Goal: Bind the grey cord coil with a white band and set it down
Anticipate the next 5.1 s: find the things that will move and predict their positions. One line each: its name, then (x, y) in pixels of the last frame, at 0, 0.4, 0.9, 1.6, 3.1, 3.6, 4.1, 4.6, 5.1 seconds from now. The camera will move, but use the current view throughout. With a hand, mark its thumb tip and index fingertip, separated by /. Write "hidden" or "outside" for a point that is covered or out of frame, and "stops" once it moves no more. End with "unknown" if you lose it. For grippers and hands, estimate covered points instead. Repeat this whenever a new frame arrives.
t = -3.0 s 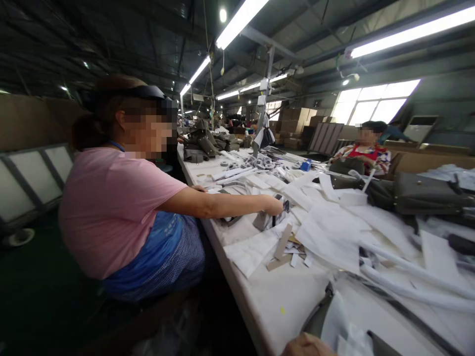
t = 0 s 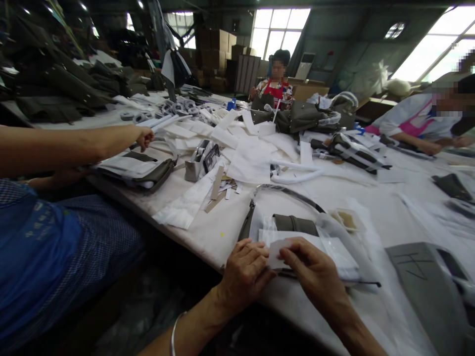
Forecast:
olive handbag in white wrap: (301, 245) (302, 247) (303, 245) (295, 243) (282, 245) stops
left hand: (274, 268)/(272, 264) (267, 248)/(266, 258) (280, 271)/(289, 261) (268, 261)/(282, 253) (242, 246)/(262, 239) (248, 251)/(264, 240) (250, 251)/(264, 239) (251, 252)/(264, 239) (248, 241)/(259, 239)
right hand: (285, 250)/(284, 258) (277, 238)/(278, 244) (276, 238)/(278, 244) (332, 241)/(330, 234) unknown

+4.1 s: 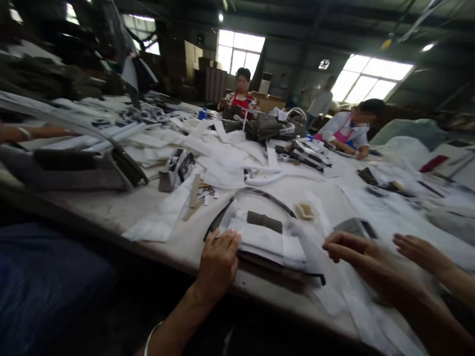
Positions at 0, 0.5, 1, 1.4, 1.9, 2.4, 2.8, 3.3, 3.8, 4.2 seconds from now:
olive handbag in white wrap: (261, 239) (261, 239) (261, 239) (261, 239) (261, 239) (261, 243) (274, 266) (269, 258) stops
right hand: (323, 244)/(324, 250) (241, 229)/(244, 228) (237, 225)/(239, 214) (237, 222)/(237, 212) (238, 216)/(238, 223) (239, 215)/(238, 214) (249, 243)/(247, 239) (246, 244)/(245, 242) (247, 240)/(246, 241) (247, 239)/(246, 242)

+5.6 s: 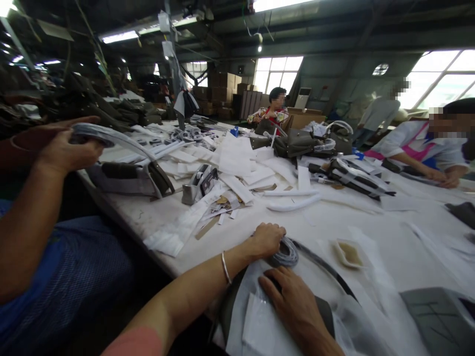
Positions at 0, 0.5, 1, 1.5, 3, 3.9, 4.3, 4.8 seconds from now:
grey cord coil: (284, 252) (284, 251) (282, 251) (282, 253) (279, 250) (274, 244) (273, 243) (272, 251)
white paper band: hidden hidden hidden (301, 211) (285, 239) (278, 235) (275, 225) (276, 220)
left hand: (278, 242)/(283, 237) (278, 239)/(280, 236) (275, 237)/(280, 238) (275, 239)/(280, 240) (279, 236)/(283, 226) (283, 232)/(280, 233) (275, 211)/(281, 209) (278, 218)/(284, 216)
right hand: (263, 277)/(262, 282) (288, 262)/(283, 262) (306, 218)/(304, 218) (306, 220)/(308, 221) (286, 238)/(286, 241) (285, 236)/(282, 244) (280, 236)/(277, 238) (274, 237)/(272, 241)

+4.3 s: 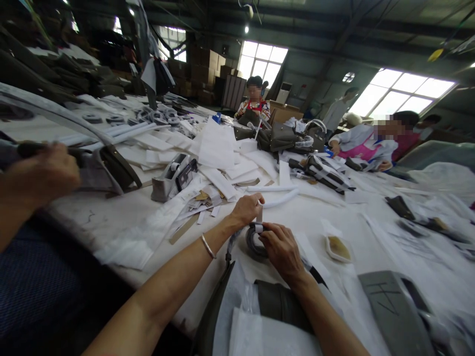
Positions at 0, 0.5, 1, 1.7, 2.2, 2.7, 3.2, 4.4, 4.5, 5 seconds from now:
grey cord coil: (258, 243) (256, 251) (256, 248) (259, 244) (263, 244) (265, 249) (264, 248) (263, 239) stops
left hand: (259, 209)/(264, 205) (262, 216)/(267, 214) (255, 219)/(261, 215) (259, 222)/(260, 216) (259, 232)/(261, 227) (262, 236)/(261, 229) (262, 234)/(264, 230) (265, 228)/(264, 221) stops
right hand: (264, 236)/(261, 238) (258, 237)/(256, 241) (254, 228)/(257, 230) (257, 226)/(262, 233) (262, 223)/(265, 228) (263, 228)/(263, 230) (269, 230)/(265, 230) (412, 309)/(399, 295) (430, 330)/(422, 319) outside

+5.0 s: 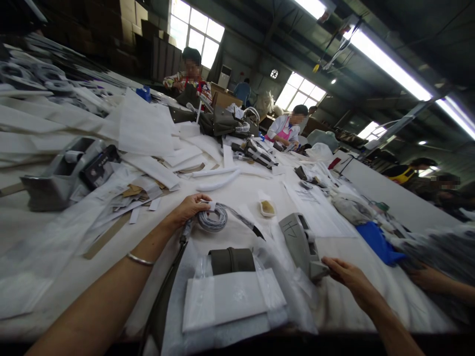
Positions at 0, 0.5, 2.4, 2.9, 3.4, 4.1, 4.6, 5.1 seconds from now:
grey cord coil: (212, 218) (212, 217) (213, 218) (213, 221) (212, 223) (212, 226) stops

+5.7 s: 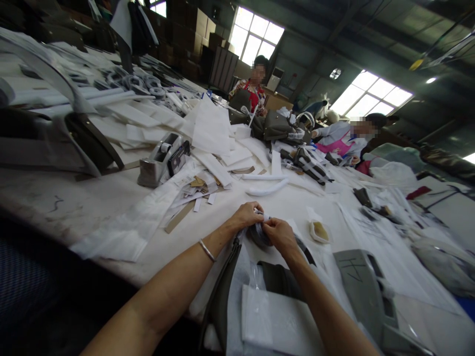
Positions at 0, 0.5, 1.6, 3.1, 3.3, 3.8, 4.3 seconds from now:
left hand: (261, 220)/(263, 215) (264, 221)/(262, 215) (267, 221)/(264, 212) (267, 226)/(263, 222) (269, 225)/(265, 220) (267, 223)/(265, 218) (267, 210)/(266, 211)
right hand: (265, 227)/(263, 231) (265, 226)/(263, 228) (267, 221)/(265, 214) (271, 223)/(272, 218) (270, 223)/(272, 217) (269, 224)/(270, 218) (264, 226)/(263, 218)

